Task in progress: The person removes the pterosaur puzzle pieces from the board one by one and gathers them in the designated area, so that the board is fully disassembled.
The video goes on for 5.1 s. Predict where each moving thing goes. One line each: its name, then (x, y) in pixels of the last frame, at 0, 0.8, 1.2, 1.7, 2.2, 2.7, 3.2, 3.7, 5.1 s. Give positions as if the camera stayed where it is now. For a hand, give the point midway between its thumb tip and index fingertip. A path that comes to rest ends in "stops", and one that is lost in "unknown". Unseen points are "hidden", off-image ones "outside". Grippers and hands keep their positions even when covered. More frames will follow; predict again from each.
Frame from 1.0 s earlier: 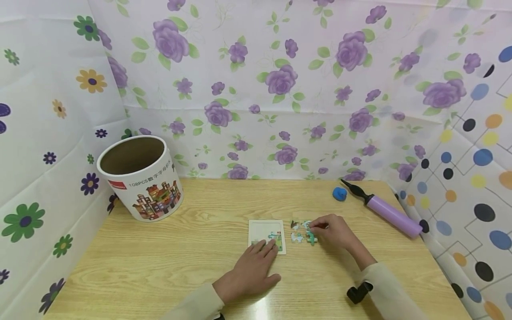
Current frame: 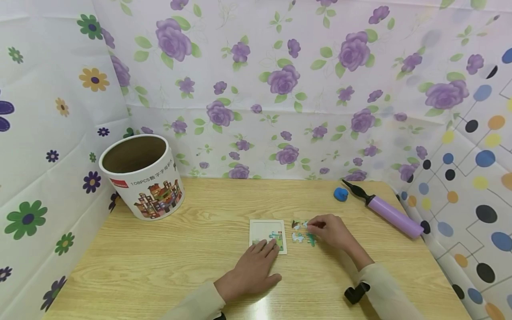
light blue and green puzzle piece: (277, 236) (277, 236) (277, 236) (276, 235) (276, 235) (276, 236) (275, 234) (295, 231) (325, 238)
right hand: (303, 226) (281, 225) (274, 227) (271, 228) (270, 230) (271, 230) (271, 226) (289, 223) (320, 232)

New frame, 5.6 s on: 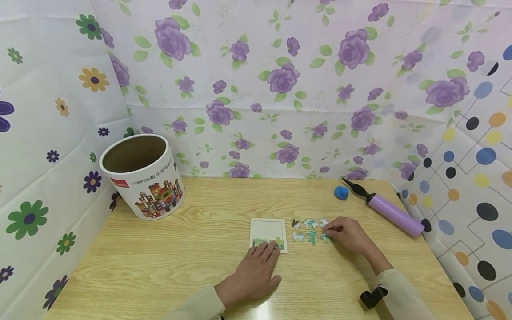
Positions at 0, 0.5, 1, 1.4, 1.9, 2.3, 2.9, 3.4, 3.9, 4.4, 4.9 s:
green corner puzzle piece with dark patch: (258, 243) (258, 243) (258, 243) (258, 243) (258, 243) (258, 244) (258, 244) (258, 243) (265, 237) (284, 236) (298, 247)
right hand: (320, 229) (303, 228) (278, 229) (264, 229) (255, 232) (254, 235) (254, 235) (254, 234) (263, 224) (282, 225) (294, 236)

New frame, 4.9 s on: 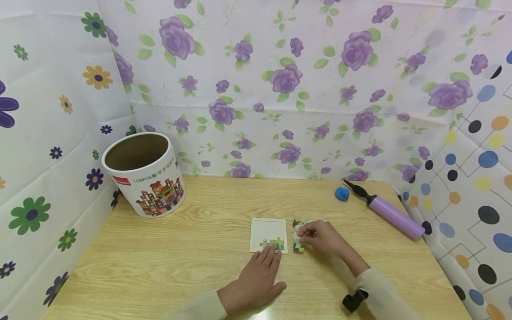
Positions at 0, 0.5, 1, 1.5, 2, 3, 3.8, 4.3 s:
right hand: (295, 236) (295, 243) (295, 244) (295, 239) (284, 234) (261, 235) (262, 239) (262, 233)

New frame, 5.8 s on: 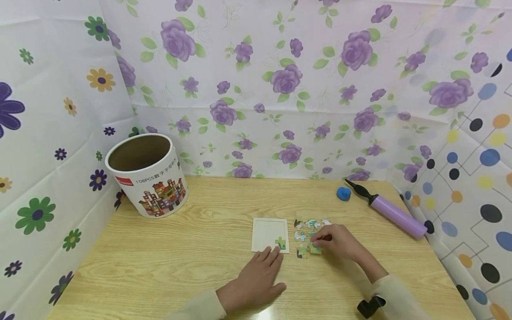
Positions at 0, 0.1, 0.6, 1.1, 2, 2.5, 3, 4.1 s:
green and teal corner puzzle piece: (281, 243) (281, 243) (281, 243) (281, 243) (281, 243) (281, 243) (281, 243) (309, 244)
right hand: (308, 240) (309, 242) (309, 244) (308, 243) (277, 233) (275, 238) (277, 237) (305, 233)

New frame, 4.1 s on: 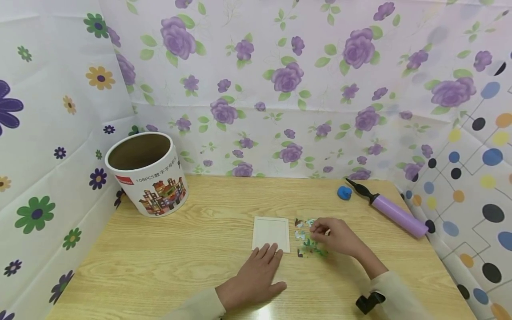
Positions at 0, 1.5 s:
green and teal corner puzzle piece: (310, 244) (336, 252)
right hand: (306, 232) (329, 243)

